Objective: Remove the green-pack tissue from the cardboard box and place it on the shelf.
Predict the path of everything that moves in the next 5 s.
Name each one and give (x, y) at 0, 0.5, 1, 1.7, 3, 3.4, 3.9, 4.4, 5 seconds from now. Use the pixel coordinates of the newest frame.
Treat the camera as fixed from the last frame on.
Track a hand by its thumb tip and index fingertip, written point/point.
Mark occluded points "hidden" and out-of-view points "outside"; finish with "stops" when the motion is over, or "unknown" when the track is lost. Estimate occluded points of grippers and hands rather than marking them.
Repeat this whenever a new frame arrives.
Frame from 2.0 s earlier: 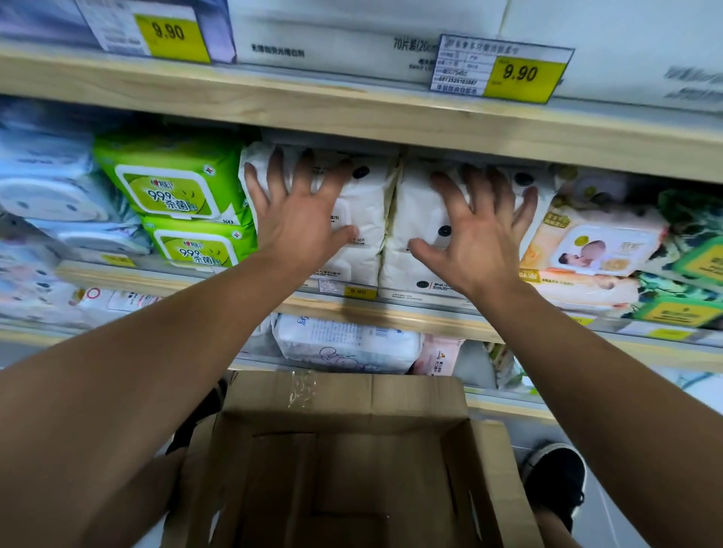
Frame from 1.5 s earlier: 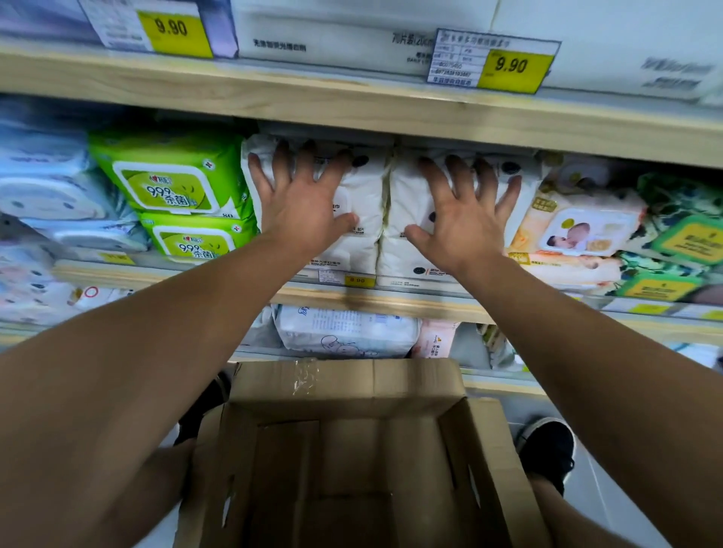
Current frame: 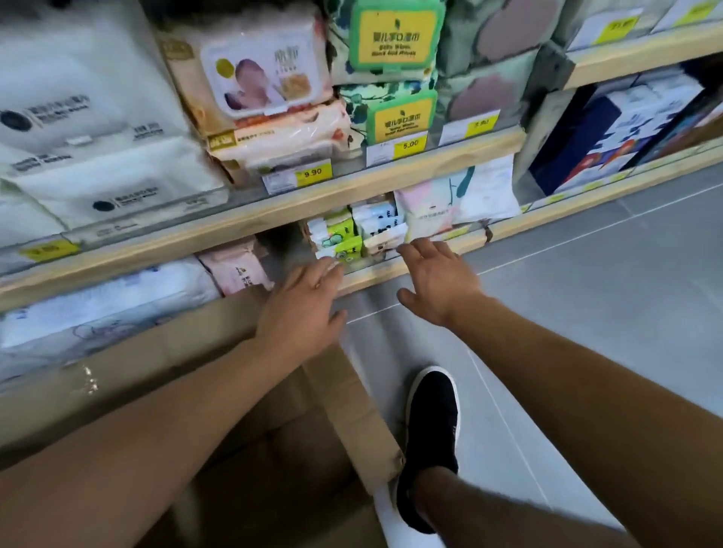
small cream tissue pack: (386, 238) (386, 238) (386, 238) (388, 234) (379, 231) stops
left hand: (346, 306)/(343, 256) (346, 274)/(340, 226) (326, 248)/(325, 227) (370, 236)/(370, 225) (367, 266)/(364, 215) (369, 259)/(364, 211) (336, 282)/(335, 238) (331, 278)/(329, 234) (310, 291)/(301, 246)
right hand: (400, 287)/(401, 243) (371, 270)/(372, 223) (370, 267)/(369, 232) (395, 241)/(400, 208) (377, 270)/(390, 214) (376, 252)/(384, 207) (381, 269)/(376, 228) (357, 277)/(348, 232) (340, 282)/(330, 248)

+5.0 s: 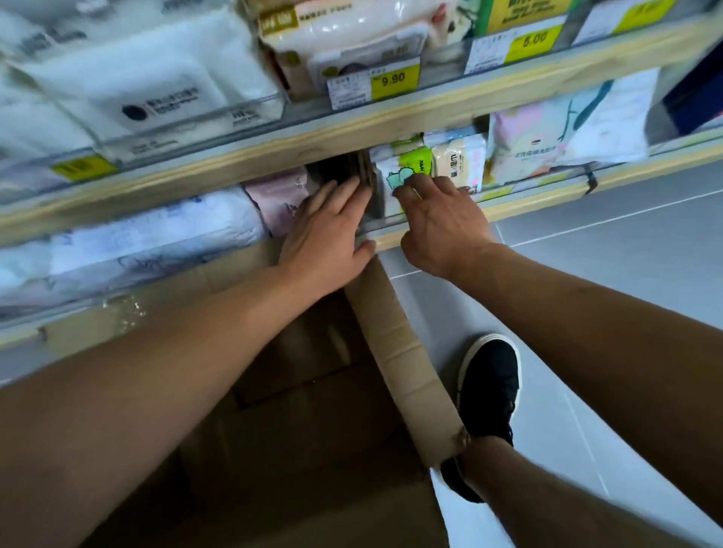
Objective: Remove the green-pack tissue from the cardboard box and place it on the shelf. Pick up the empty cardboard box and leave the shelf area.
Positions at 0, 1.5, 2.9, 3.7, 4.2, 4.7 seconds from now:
left hand: (372, 239)/(365, 183) (57, 497)/outside unknown
right hand: (409, 231)/(400, 188) (325, 405)/(349, 344) unknown

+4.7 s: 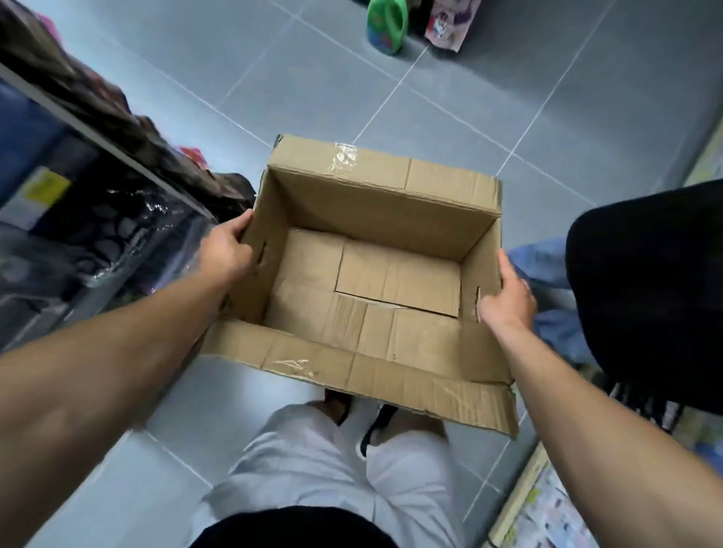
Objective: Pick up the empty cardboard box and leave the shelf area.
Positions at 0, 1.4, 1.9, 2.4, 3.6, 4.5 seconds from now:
open brown cardboard box: (371, 288) (371, 288) (371, 288) (371, 288) (371, 288) outside
left hand: (253, 248)/(257, 213) outside outside outside outside outside
right hand: (489, 306)/(504, 249) outside outside outside outside outside

